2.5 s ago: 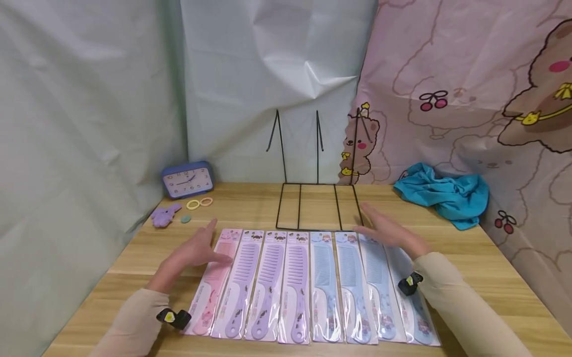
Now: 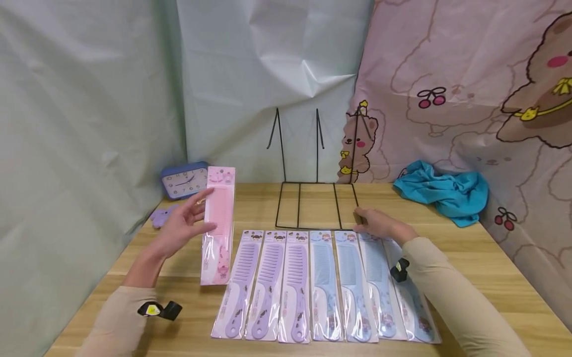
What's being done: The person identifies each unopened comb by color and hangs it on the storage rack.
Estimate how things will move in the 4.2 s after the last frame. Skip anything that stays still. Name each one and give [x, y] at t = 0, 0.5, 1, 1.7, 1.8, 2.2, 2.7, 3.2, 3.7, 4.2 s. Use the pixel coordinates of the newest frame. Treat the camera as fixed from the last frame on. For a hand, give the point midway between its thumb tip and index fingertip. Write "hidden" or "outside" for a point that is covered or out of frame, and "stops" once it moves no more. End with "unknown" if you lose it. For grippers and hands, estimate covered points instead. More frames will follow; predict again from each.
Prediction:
packaged pink comb: [218, 224] [258, 208] [267, 204] [279, 171] [278, 167] [278, 159] [276, 149] stops
left hand: [204, 207] [238, 191] [248, 187] [259, 157] [260, 153] [260, 148] [250, 150] [245, 169] [236, 217] [231, 243]

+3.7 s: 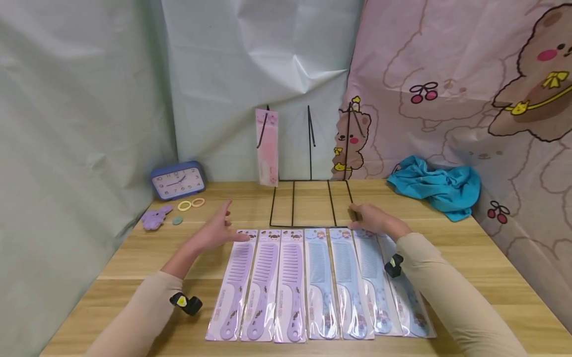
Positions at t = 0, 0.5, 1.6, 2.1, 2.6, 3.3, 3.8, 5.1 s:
packaged purple comb: [234, 283] [234, 283] [230, 281] [225, 272] [269, 221] [311, 203] [317, 171] [320, 146]
left hand: [229, 217] [225, 243] [232, 255] [224, 245] [255, 203] [294, 184] [296, 157] [263, 225]

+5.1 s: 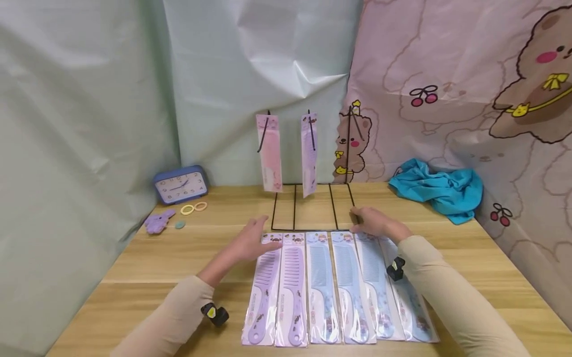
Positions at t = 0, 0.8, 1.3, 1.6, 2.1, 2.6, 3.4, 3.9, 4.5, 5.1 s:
packaged purple comb: [264, 288] [262, 292] [272, 294] [266, 286] [290, 250] [343, 224] [330, 205] [322, 169] [310, 157] [312, 152]
left hand: [265, 228] [261, 253] [262, 256] [255, 247] [260, 209] [296, 184] [301, 171] [299, 147] [299, 144] [278, 179]

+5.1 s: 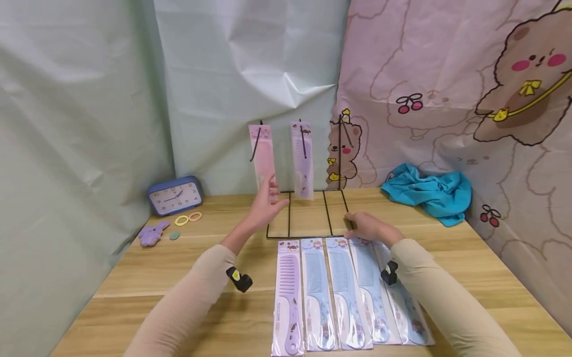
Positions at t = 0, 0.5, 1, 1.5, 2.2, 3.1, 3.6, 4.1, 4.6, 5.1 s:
packaged purple comb: [288, 296] [288, 296] [265, 295] [270, 257] [300, 217] [300, 180] [300, 164] stops
left hand: [272, 186] [284, 254] [269, 264] [262, 228] [286, 195] [286, 160] [288, 152] [279, 171] [266, 201] [270, 219]

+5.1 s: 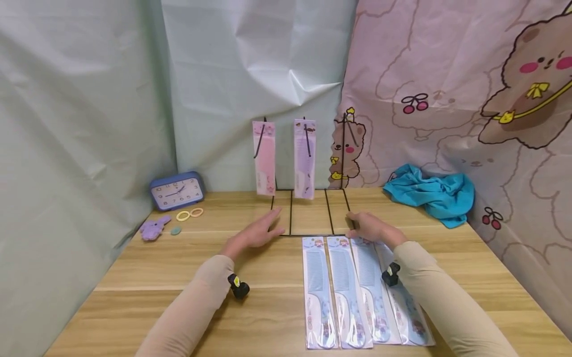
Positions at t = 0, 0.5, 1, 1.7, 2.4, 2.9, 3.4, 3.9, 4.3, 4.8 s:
packaged blue comb: [404, 297] [404, 297] [404, 297] [404, 297] [405, 287] [406, 234] [360, 206] [348, 178] [342, 163] [337, 153]
left hand: [272, 217] [275, 222] [281, 227] stops
right hand: [337, 224] [337, 224] [337, 224] [365, 232] [391, 269] [397, 224] [355, 200] [343, 171] [337, 160] [349, 201]

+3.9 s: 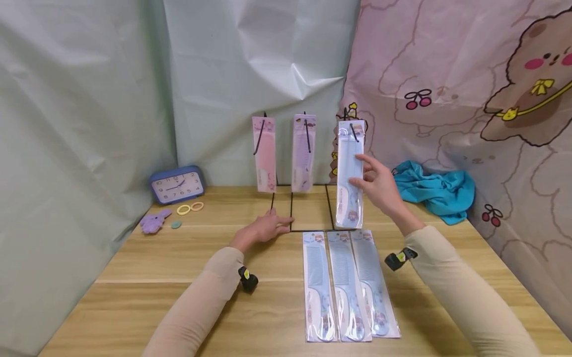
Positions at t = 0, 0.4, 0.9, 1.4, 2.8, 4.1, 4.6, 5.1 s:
packaged blue comb: [350, 175] [344, 159] [340, 149] [340, 149] [340, 149] [340, 149] hidden hidden
packaged blue comb: [373, 282] [373, 282] [373, 282] [373, 282] [366, 204] [353, 185] [344, 159] [342, 147]
right hand: [345, 168] [339, 156] [350, 197] [358, 250] [361, 195] [348, 174] [342, 151] [339, 171]

